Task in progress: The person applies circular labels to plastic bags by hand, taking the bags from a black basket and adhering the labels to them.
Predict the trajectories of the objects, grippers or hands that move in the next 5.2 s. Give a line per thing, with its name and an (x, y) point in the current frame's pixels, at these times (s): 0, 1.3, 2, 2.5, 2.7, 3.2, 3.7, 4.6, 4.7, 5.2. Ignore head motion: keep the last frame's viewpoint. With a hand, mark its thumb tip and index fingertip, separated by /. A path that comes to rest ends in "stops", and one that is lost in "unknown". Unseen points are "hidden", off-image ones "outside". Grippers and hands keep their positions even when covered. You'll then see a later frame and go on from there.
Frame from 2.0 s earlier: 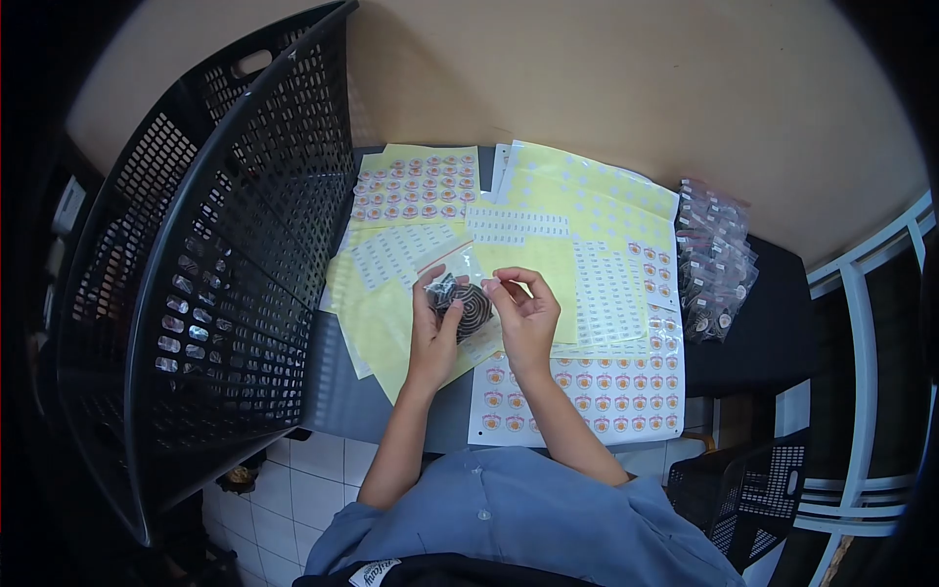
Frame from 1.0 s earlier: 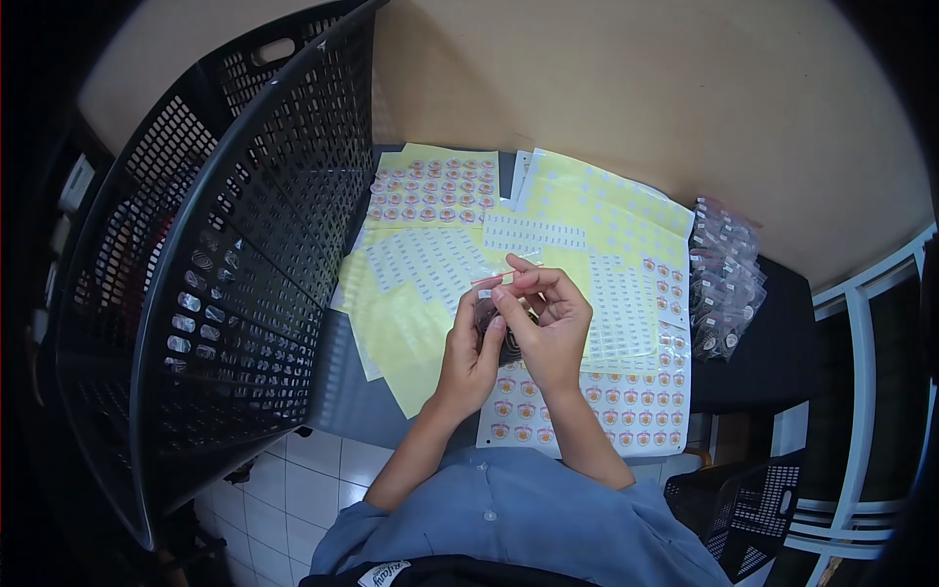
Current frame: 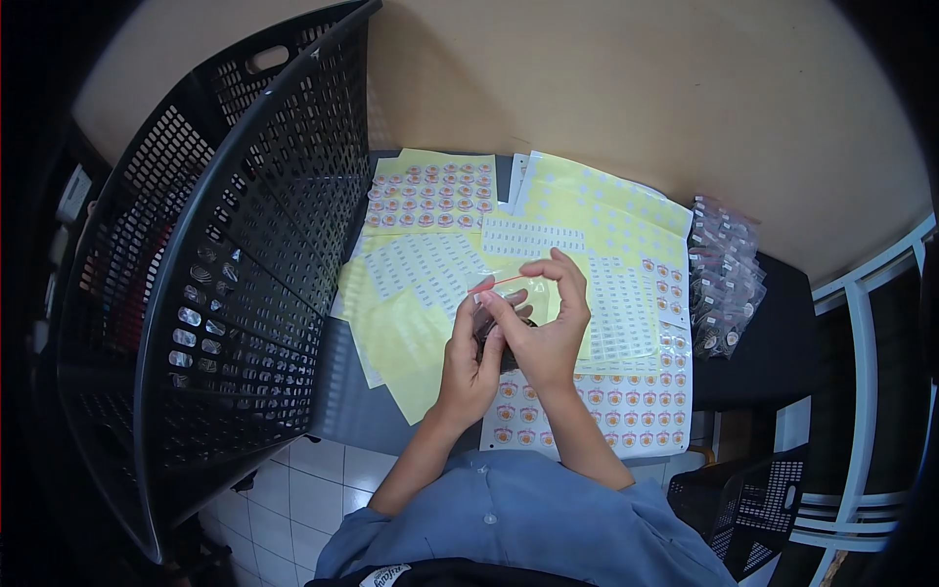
clear zip bag with dark striped item: (500, 311) (388, 250) (394, 249) (405, 248) (420, 243) (476, 271) stops
round pink and orange sticker: hidden hidden (387, 167) (407, 137) (472, 174) (493, 260) (484, 269) stops
left hand: (502, 327)/(491, 280) (371, 245)/(384, 229) (373, 246)/(387, 231) (386, 247)/(390, 223) (408, 251)/(412, 220) (473, 278)/(476, 249) (469, 280)/(477, 249) (485, 289)/(478, 242) (486, 292)/(482, 245) (476, 272)/(475, 241)
right hand: (498, 296)/(525, 276) (423, 188)/(420, 179) (389, 175)/(389, 172) (410, 141)/(413, 137) (480, 170)/(477, 172) (504, 255)/(491, 241) (501, 266)/(470, 232) (493, 269)/(528, 210) (489, 267)/(529, 223) (480, 285)/(522, 243)

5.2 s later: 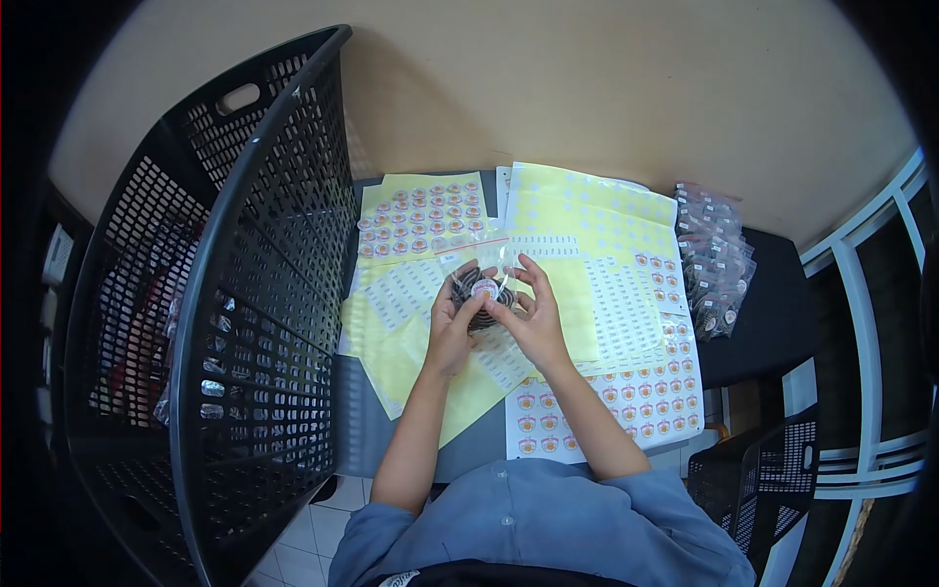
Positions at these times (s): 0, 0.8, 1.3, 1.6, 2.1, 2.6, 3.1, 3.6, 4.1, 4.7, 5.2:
clear zip bag with dark striped item: (481, 288) (478, 296) (470, 294) (465, 289) (481, 292) (494, 310) (490, 311) (458, 285) (595, 351) (681, 349) (685, 306)
round pink and orange sticker: (486, 292) (479, 297) (471, 294) (475, 295) (491, 298) (486, 298) (480, 298) (472, 299) hidden hidden (689, 318)
left hand: (483, 294)/(476, 263) (464, 283)/(471, 269) (452, 283)/(461, 268) (468, 293)/(461, 266) (480, 304)/(475, 274) (490, 328)/(488, 295) (492, 325)/(486, 302) (436, 280)/(450, 261) (586, 383)/(573, 307) (690, 385)/(670, 339) (682, 300)/(675, 289)
right hand: (487, 306)/(521, 258) (487, 320)/(518, 271) (484, 312)/(504, 275) (494, 311)/(496, 286) (505, 309)/(501, 282) (509, 318)/(513, 309) (500, 314)/(538, 259) (484, 309)/(504, 281) (589, 351)/(609, 368) (676, 364)/(691, 372) (690, 337)/(729, 296)

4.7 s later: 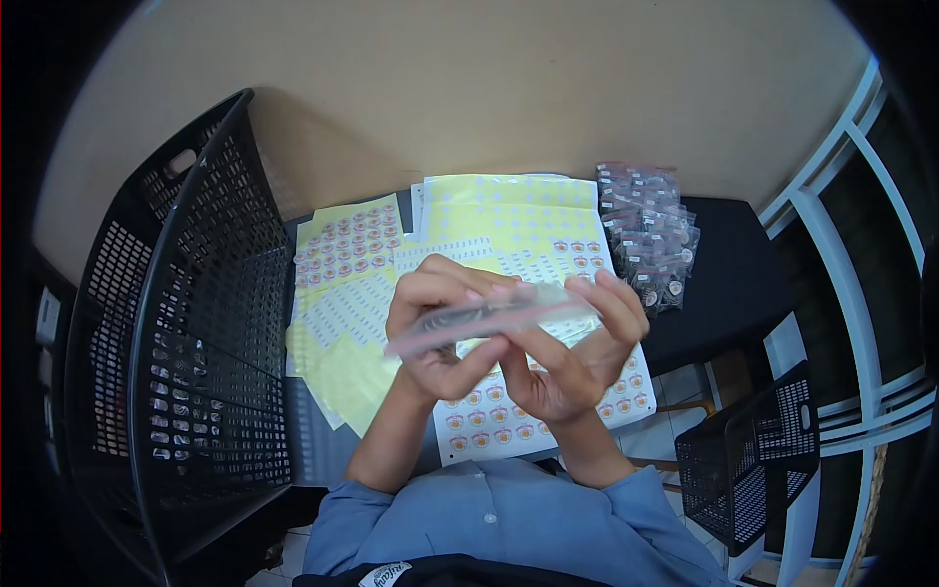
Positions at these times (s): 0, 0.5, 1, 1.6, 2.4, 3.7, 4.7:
clear zip bag with dark striped item: (487, 314) (559, 278) (706, 275) (683, 252) hidden hidden hidden
clear zip bag with dark striped item: hidden hidden hidden hidden hidden (155, 373) (58, 236)
round pink and orange sticker: hidden (567, 289) (707, 282) (684, 261) hidden hidden hidden
small white rectangular label: hidden hidden (698, 248) (675, 225) hidden hidden hidden
left hand: (495, 349)/(463, 305) (555, 272)/(548, 263) (583, 296)/(558, 253) (397, 312)/(378, 301) (393, 397)/(388, 389) (265, 570)/(250, 562) (310, 538)/(315, 530)
right hand: (502, 333)/(507, 338) (570, 309)/(616, 259) (711, 289)/(709, 282) (687, 264)/(687, 262) (671, 175)/(680, 160) (172, 408)/(174, 376) unknown

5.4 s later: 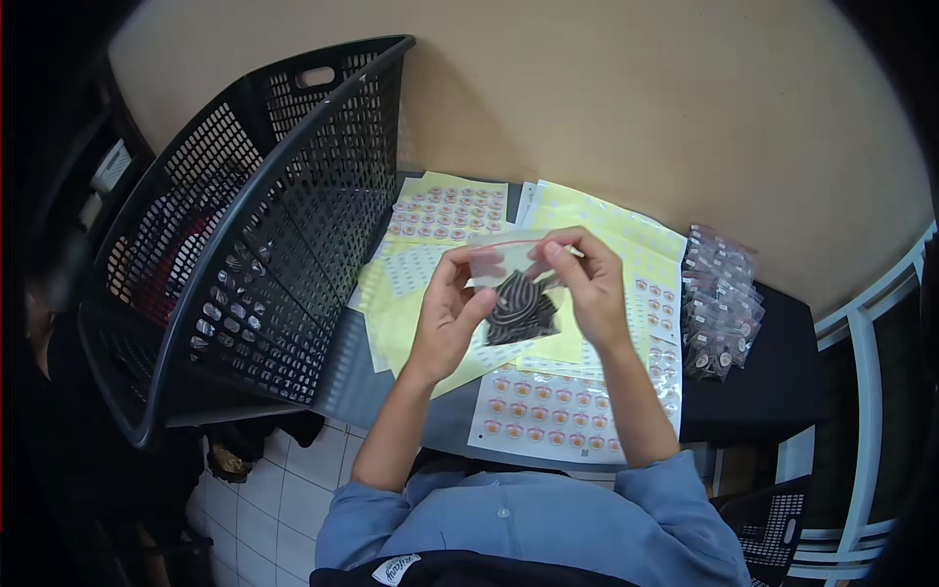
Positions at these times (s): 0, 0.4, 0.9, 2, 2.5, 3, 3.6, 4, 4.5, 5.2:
clear zip bag with dark striped item: (515, 293) (500, 293) (458, 276) (439, 281) (454, 312) (479, 318) (478, 318) (478, 318) (483, 310) (483, 312)
left hand: (499, 291)/(488, 253) (488, 266)/(488, 261) (449, 243)/(445, 244) (424, 255)/(422, 253) (446, 289)/(442, 284) (477, 295)/(471, 289) (474, 299)/(471, 295) (476, 296)/(472, 294) (476, 289)/(473, 290) (467, 289)/(466, 291)
right hand: (551, 246)/(540, 248) (513, 259)/(512, 251) (474, 245)/(473, 241) (444, 258)/(449, 253) (453, 293)/(458, 287) (478, 301)/(484, 292) (480, 301)/(483, 294) (482, 299)/(485, 295) (492, 290)/(498, 291) (504, 293)/(501, 290)

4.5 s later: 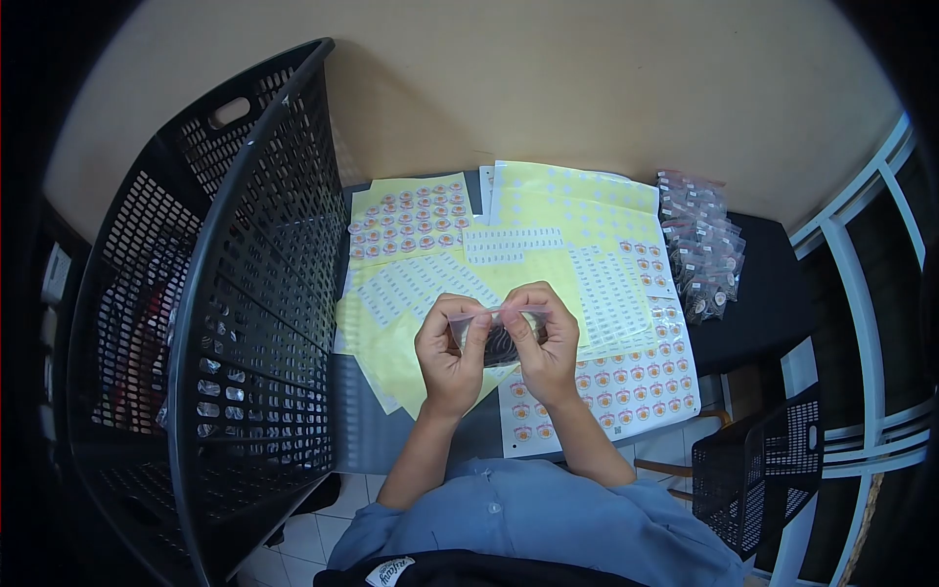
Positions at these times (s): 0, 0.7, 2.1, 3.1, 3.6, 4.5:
clear zip bag with dark striped item: (497, 336) (498, 338) (458, 311) (356, 294) (358, 290) (399, 280)
round pink and orange sticker: hidden hidden hidden (391, 198) (387, 185) (431, 174)
left hand: (483, 314)/(480, 316) (473, 317)/(472, 320) (428, 287)/(446, 278) (339, 290)/(364, 258) (348, 281)/(366, 254) (384, 280)/(381, 261)
right hand: (503, 314)/(508, 311) (515, 311)/(509, 308) (480, 284)/(469, 277) (392, 202)/(389, 194) (394, 184)/(391, 184) (441, 166)/(436, 167)

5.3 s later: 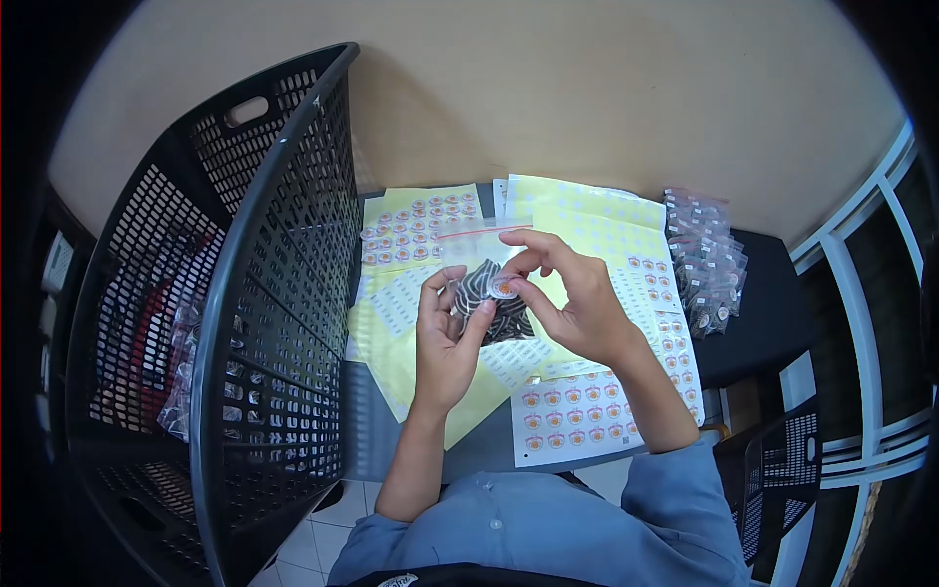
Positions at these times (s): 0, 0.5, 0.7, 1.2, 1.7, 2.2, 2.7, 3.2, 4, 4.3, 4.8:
clear zip bag with dark striped item: (489, 289) (490, 289) (492, 287) (514, 291) (516, 302) (506, 298) (508, 304) (510, 296) (534, 288) (541, 280) (530, 289)
round pink and orange sticker: (503, 286) (497, 297) (499, 293) (520, 301) (521, 316) (515, 309) (516, 316) (519, 304) (547, 293) (559, 286) hidden
left hand: (485, 303)/(464, 268) (476, 303)/(465, 271) (479, 301)/(468, 269) (520, 314)/(489, 273) (513, 306)/(491, 283) (497, 299)/(479, 282) (511, 313)/(482, 288) (504, 308)/(483, 281) (515, 297)/(511, 275) (541, 300)/(526, 276) (538, 322)/(514, 297)
right hand: (519, 286)/(508, 243) (512, 294)/(504, 271) (513, 293)/(503, 268) (540, 292)/(593, 212) (532, 303)/(561, 233) (514, 328)/(565, 251) (527, 304)/(564, 249) (526, 322)/(533, 289) (548, 319)/(565, 283) (556, 307)/(566, 275) (534, 312)/(538, 285)

